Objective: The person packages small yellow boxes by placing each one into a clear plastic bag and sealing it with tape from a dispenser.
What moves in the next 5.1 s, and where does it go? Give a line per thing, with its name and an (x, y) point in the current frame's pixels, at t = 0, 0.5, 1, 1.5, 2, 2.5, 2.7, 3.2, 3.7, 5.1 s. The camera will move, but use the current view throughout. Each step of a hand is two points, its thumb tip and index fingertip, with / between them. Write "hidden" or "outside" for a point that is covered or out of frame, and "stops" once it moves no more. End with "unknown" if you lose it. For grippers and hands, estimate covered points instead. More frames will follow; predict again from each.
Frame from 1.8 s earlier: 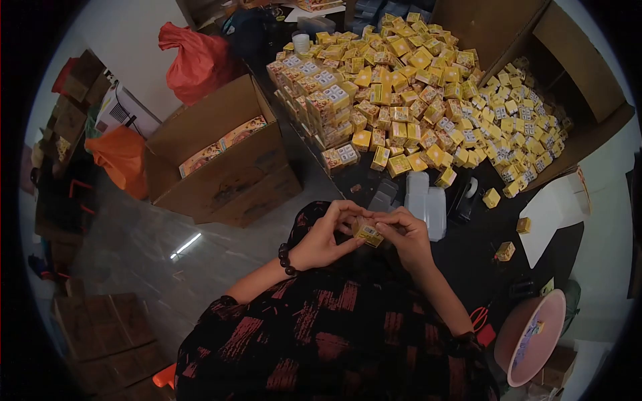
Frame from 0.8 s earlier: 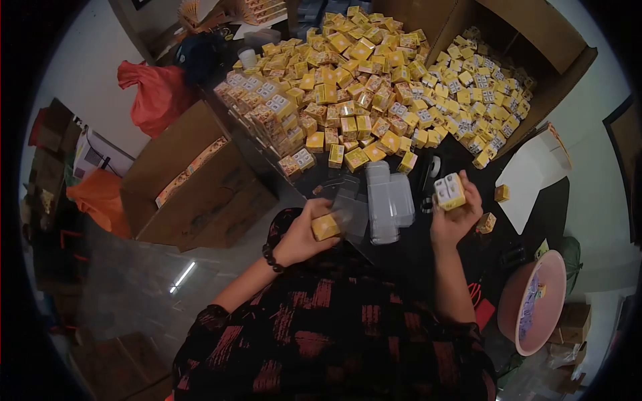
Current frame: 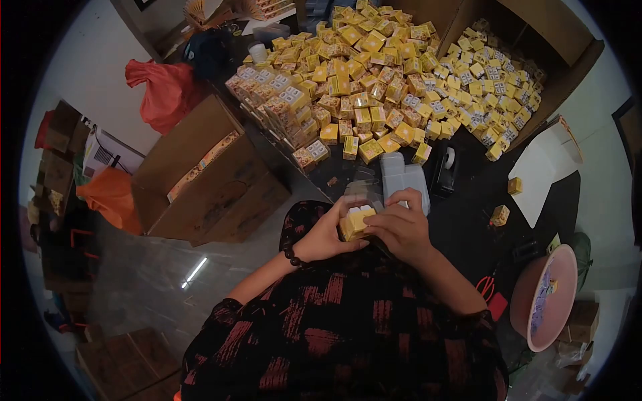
clear plastic box: (357, 221) (360, 237) (361, 242) (376, 247) (440, 224) (433, 264) (434, 263) (453, 251) (441, 252) (325, 160)
small yellow carton: (348, 232) (359, 251) (358, 257) (371, 259) (433, 232) (423, 267) (425, 266) (448, 255) (433, 259) hidden
yellow toy with white buttons: (360, 220) (360, 231) (363, 235) (382, 241) (451, 217) (444, 263) (445, 261) (458, 251) (448, 249) (327, 156)
black tape dispenser: (446, 169) (446, 169) (446, 169) (446, 169) (453, 178) (472, 214) stops
left hand: (367, 242)/(364, 197) (349, 213)/(367, 209) (366, 254)/(375, 214) (382, 225)/(391, 218) (457, 199)/(455, 221) (456, 253)/(455, 234) (460, 250)/(457, 236) (456, 256)/(470, 226) (456, 245)/(460, 236) (340, 162)/(329, 148)
right hand: (369, 231)/(368, 220) (368, 238)/(369, 218) (371, 231)/(368, 224) (393, 236)/(389, 227) (452, 209)/(457, 198) (480, 237)/(477, 235) (468, 252)/(465, 251) (463, 263)/(455, 268) (469, 236)/(469, 235) (431, 255)/(434, 262)

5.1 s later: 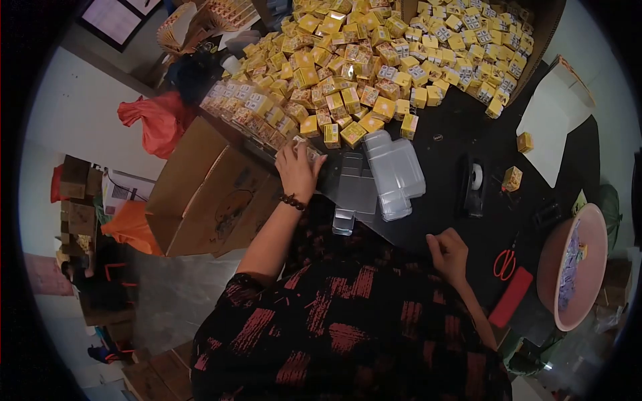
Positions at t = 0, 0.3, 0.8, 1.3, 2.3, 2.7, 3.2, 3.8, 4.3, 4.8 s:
clear plastic box: (354, 190) (354, 190) (354, 197) (364, 211) (388, 237) (372, 211) (393, 156) (388, 178) (392, 178) (397, 177)
small yellow carton: (512, 178) (512, 178) (512, 178) (512, 178) (512, 178) (511, 180) (418, 213) (440, 165) (431, 168) (405, 175)
left hand: (320, 154)/(305, 143) (346, 206)/(331, 187) (362, 217)/(349, 174) (368, 219)/(364, 208) (361, 243)/(377, 235) (342, 223)/(358, 206) (407, 215)/(391, 137) (378, 206)/(379, 166) (376, 201)/(384, 169) (381, 209)/(393, 180)
right hand: (430, 237)/(435, 244) (431, 236)/(435, 243) (379, 215)/(377, 213) (391, 213)/(384, 216) (454, 97)/(459, 91) (505, 160)/(514, 145) (438, 191)/(419, 179) (445, 172)/(455, 166) (432, 171)/(435, 151) (417, 185)/(426, 158)

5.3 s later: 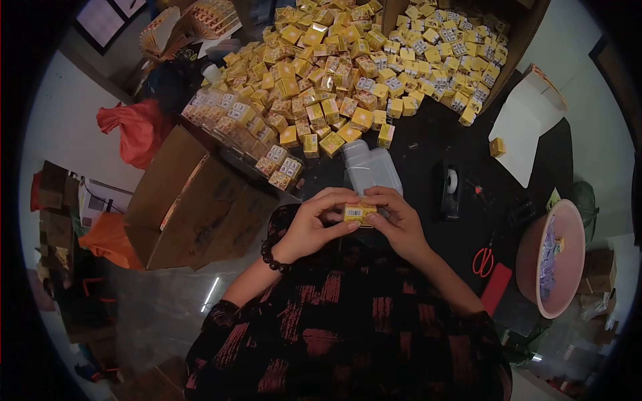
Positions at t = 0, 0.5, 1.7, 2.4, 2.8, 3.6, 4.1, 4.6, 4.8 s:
clear plastic box: (358, 213) (357, 212) (319, 187) (361, 220) (359, 266) (373, 258) (395, 252) (431, 234) (430, 230)
small yellow carton: (359, 214) (359, 214) (316, 203) (350, 230) (359, 280) (367, 270) (387, 264) (423, 242) (423, 239)
yellow toy with white buttons: hidden hidden (437, 98) (364, 216) (361, 262) (376, 251) (398, 248) (435, 230) (434, 227)
left hand: (355, 227)/(359, 191) (356, 223)/(343, 191) (317, 211)/(326, 176) (367, 237)/(366, 193) (353, 235)/(382, 240) (373, 255)/(385, 231) (399, 251)/(405, 232) (442, 222)/(444, 210) (440, 218)/(443, 210)
right hand: (370, 216)/(369, 201) (363, 206)/(360, 198) (435, 112)/(441, 92) (383, 224)/(388, 198) (366, 267)/(365, 247) (387, 251)/(387, 242) (409, 249)/(404, 235) (453, 213)/(451, 212) (467, 214)/(463, 216)

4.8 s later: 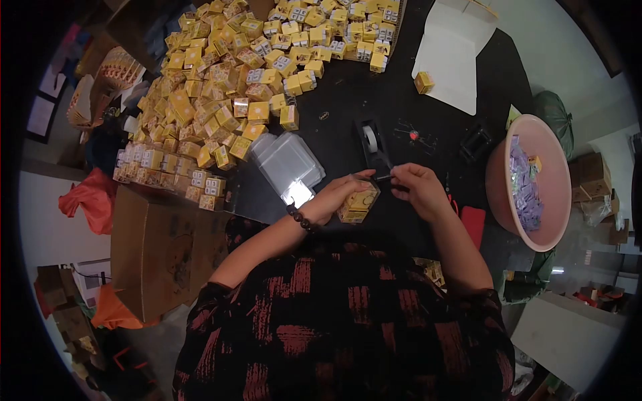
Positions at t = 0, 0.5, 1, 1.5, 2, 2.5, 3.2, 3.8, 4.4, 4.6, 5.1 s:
clear plastic box: (358, 202) (366, 197) (361, 197) (356, 190) (339, 191) (236, 191) (228, 200) stops
small yellow carton: (352, 214) (360, 205) (357, 210) (358, 203) (345, 206) (285, 208) (223, 209) stops
yellow toy with white buttons: (362, 196) (366, 196) (364, 191) (354, 182) (333, 182) (238, 188) (232, 193) stops
clear plastic box: hidden hidden hidden hidden hidden (286, 172) (290, 169) (296, 221) (292, 193) (286, 182) (277, 194)
small yellow carton: (423, 82) (423, 82) (423, 82) (423, 82) (423, 82) (423, 82) (423, 82) (423, 82) (403, 89) (323, 165) (285, 186)
left hand: (365, 184)/(372, 173) (372, 206)/(373, 171) (366, 180)/(375, 173) (345, 168)/(366, 171) (301, 172)/(340, 171) (244, 197)/(227, 181) (290, 174)/(266, 145) (291, 241)/(288, 236) (268, 207)/(277, 184) (273, 203)/(276, 172) (269, 226)/(266, 191)
right hand: (396, 170)/(393, 174) (382, 206)/(380, 214) (383, 166)/(384, 168) (389, 186)/(390, 191) (347, 218)/(352, 226) (306, 169)/(315, 155) (315, 162)/(315, 153) (305, 241)/(284, 210) (400, 100)/(403, 76) (330, 171)/(333, 140) (298, 195)/(292, 167)

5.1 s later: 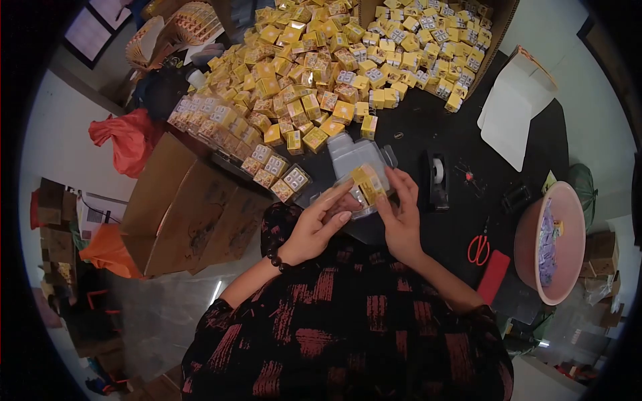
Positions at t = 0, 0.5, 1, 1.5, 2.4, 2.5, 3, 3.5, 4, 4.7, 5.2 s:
clear plastic box: (359, 190) (348, 209) (352, 206) (349, 195) (356, 173) (357, 183) (352, 213) (354, 223) (354, 237) (376, 242) (418, 223)
small yellow carton: (368, 185) (347, 210) (353, 208) (338, 185) (346, 183) (347, 189) (343, 222) (352, 241) (352, 254) (371, 254) (410, 233)
yellow toy with white buttons: hidden hidden hidden hidden (405, 166) (387, 181) (355, 212) (357, 216) (358, 229) (379, 237) (420, 219)
left hand: (348, 217)/(354, 184) (340, 223)/(342, 191) (351, 219)/(338, 189) (336, 192)/(331, 175) (360, 199)/(357, 155) (356, 197)/(355, 153) (359, 238)/(360, 180) (339, 210)/(365, 194) (365, 241)/(378, 213) (381, 219)/(395, 220) (430, 204)/(433, 205)
right hand: (379, 197)/(383, 171) (361, 214)/(357, 195) (359, 200)/(356, 192) (408, 149)/(398, 133) (420, 162)/(400, 144) (399, 177)/(397, 169) (373, 224)/(366, 217) (365, 230)/(369, 206) (368, 232)/(366, 221) (392, 237)/(386, 220) (452, 199)/(450, 200)

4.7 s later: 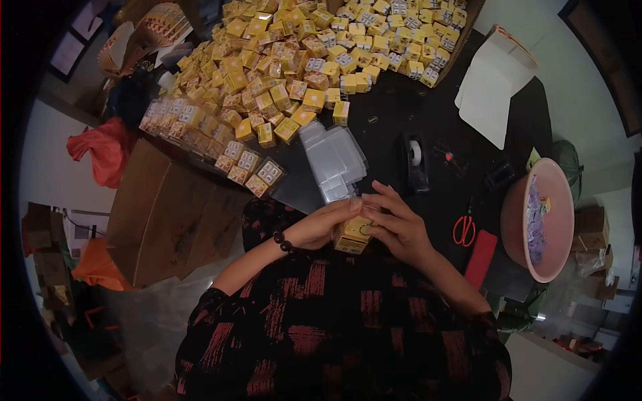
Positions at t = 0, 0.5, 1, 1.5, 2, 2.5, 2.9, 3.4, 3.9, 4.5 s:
clear plastic box: (354, 232) (399, 208) (410, 198) (412, 199) (407, 203) (404, 195) (379, 202) (282, 180) (276, 185) (276, 185)
small yellow carton: (350, 245) (391, 219) (401, 205) (404, 206) (400, 215) (404, 208) (381, 215) (322, 203) (272, 193) (272, 193)
yellow toy with white buttons: (357, 227) (402, 204) (406, 197) (409, 198) (407, 198) (401, 186) (377, 191) (289, 179) stops
clear plastic box: hidden hidden hidden hidden hidden hidden (334, 164) (331, 162) (332, 173) (324, 218)
left hand: (357, 208)/(373, 207) (409, 188)/(413, 188) (411, 207)/(414, 184) (414, 208)/(416, 184) (408, 185)/(415, 184) (392, 170)/(409, 177) (356, 181)/(386, 189) (300, 184)/(284, 161) (331, 189)/(320, 167) (321, 233)/(320, 231)
right hand: (370, 225)/(362, 208) (432, 181)/(430, 182) (430, 207)/(425, 211) (418, 207)/(417, 222) (426, 180)/(425, 180) (422, 213)/(416, 219) (379, 225)/(386, 225) (346, 153)/(357, 142) (364, 179)/(363, 174) (338, 141)/(338, 117)

